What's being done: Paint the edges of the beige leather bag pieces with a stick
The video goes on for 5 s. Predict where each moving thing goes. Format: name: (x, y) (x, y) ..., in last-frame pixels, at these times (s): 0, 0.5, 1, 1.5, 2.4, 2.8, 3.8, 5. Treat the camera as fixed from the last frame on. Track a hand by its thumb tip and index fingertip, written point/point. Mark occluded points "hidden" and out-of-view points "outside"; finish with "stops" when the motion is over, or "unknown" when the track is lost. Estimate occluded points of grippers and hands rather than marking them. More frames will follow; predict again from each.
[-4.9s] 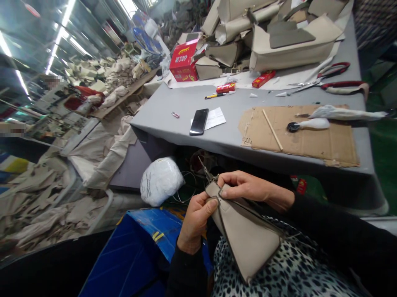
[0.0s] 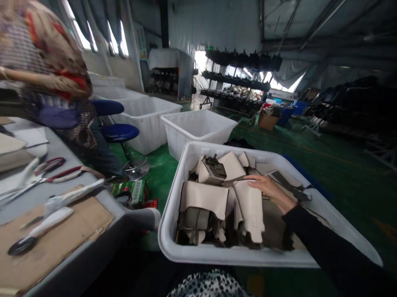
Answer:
beige leather bag with olive flap: (249, 211) (255, 182) outside outside outside outside hidden hidden
right hand: (245, 182)/(243, 180) (281, 136)/(268, 130) (135, 242)/(129, 221) outside outside outside outside outside

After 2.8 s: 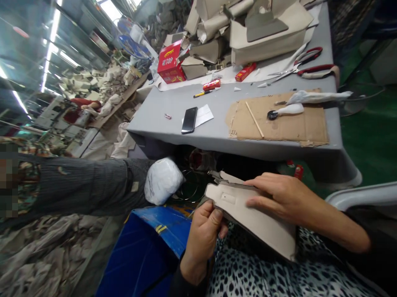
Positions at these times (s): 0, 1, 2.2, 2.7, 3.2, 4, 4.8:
beige leather bag with olive flap: (256, 218) (230, 189) hidden hidden (250, 184) (257, 191) (260, 195)
thin wooden stick: (254, 120) (254, 120) (245, 125) (321, 96) (309, 113) (286, 127) (259, 155)
right hand: (251, 194)/(246, 186) (243, 185)/(241, 185) (245, 109)/(246, 112) (287, 103)/(285, 105) (284, 114)/(278, 115) (266, 129)/(268, 132) (245, 160)/(248, 161)

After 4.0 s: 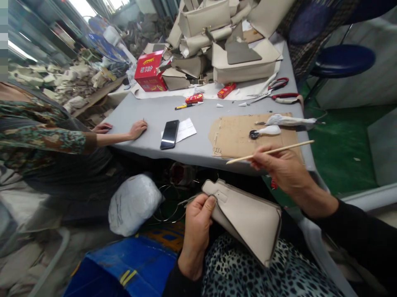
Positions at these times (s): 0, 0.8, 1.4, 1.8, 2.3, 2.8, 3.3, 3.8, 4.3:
beige leather bag with olive flap: (247, 221) (250, 226) (248, 226) (248, 229) (245, 227) (221, 220) (238, 215) (242, 214) (241, 216)
thin wooden stick: (270, 152) (246, 179) (250, 186) (255, 190) (265, 189) (310, 148) (289, 134) (288, 136) (291, 150)
left hand: (214, 195)/(214, 208) (217, 199)/(218, 207) (215, 199)/(213, 210) (215, 199)/(213, 210) (211, 198)/(211, 209) (194, 197)/(193, 205) (217, 188)/(216, 200) (222, 184)/(220, 195) (224, 179)/(222, 189)
right hand: (253, 154)/(255, 156) (233, 187)/(236, 186) (238, 196)/(234, 194) (241, 201)/(235, 197) (249, 198)/(245, 195) (279, 147)/(279, 145) (267, 136)/(266, 135) (267, 136)/(265, 135) (263, 155)/(261, 155)

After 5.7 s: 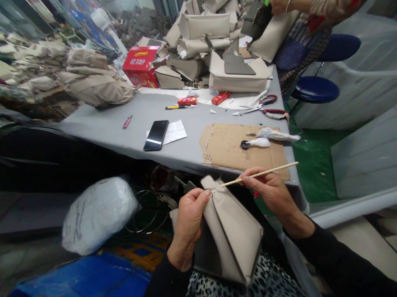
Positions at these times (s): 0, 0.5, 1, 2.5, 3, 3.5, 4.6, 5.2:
beige leather bag with olive flap: (230, 233) (229, 238) (229, 238) hidden (195, 243) (204, 273) (211, 278) (212, 279)
thin wooden stick: (259, 174) (247, 180) (246, 178) (227, 144) stops
right hand: (243, 178)/(241, 179) (235, 182)/(234, 184) (234, 181)/(233, 183) (210, 160)/(210, 158) (195, 206)/(187, 199) (203, 205)/(195, 210) (201, 225)/(207, 222) (196, 228)/(201, 225)

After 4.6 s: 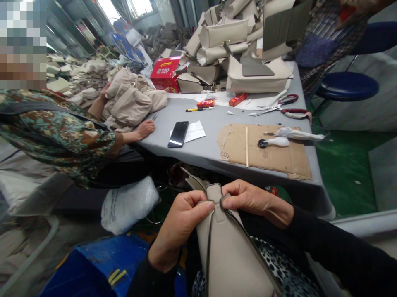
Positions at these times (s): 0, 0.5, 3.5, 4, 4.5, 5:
beige leather bag with olive flap: (231, 252) (232, 255) hidden hidden (235, 252) (247, 275)
left hand: (216, 205)/(209, 214) (210, 210)/(202, 219) unknown

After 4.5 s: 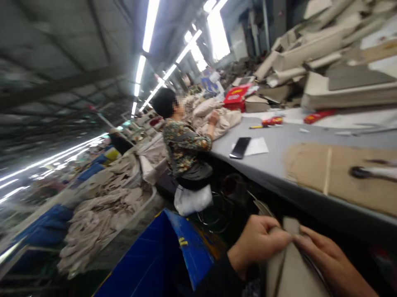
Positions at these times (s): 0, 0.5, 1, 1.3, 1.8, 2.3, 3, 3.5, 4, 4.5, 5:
beige leather bag with olive flap: (293, 272) outside outside outside outside outside (299, 294) (263, 276) (233, 264) (259, 252) (273, 245)
left hand: (292, 243)/(279, 247) (286, 230)/(269, 236) (287, 230)/(269, 237) (287, 232)/(275, 240) (289, 239)/(281, 241) (286, 237)/(275, 240) (284, 233)/(282, 231) (254, 221)/(250, 222) (212, 226)/(213, 226) (200, 243)/(209, 238) (197, 219)/(204, 212)

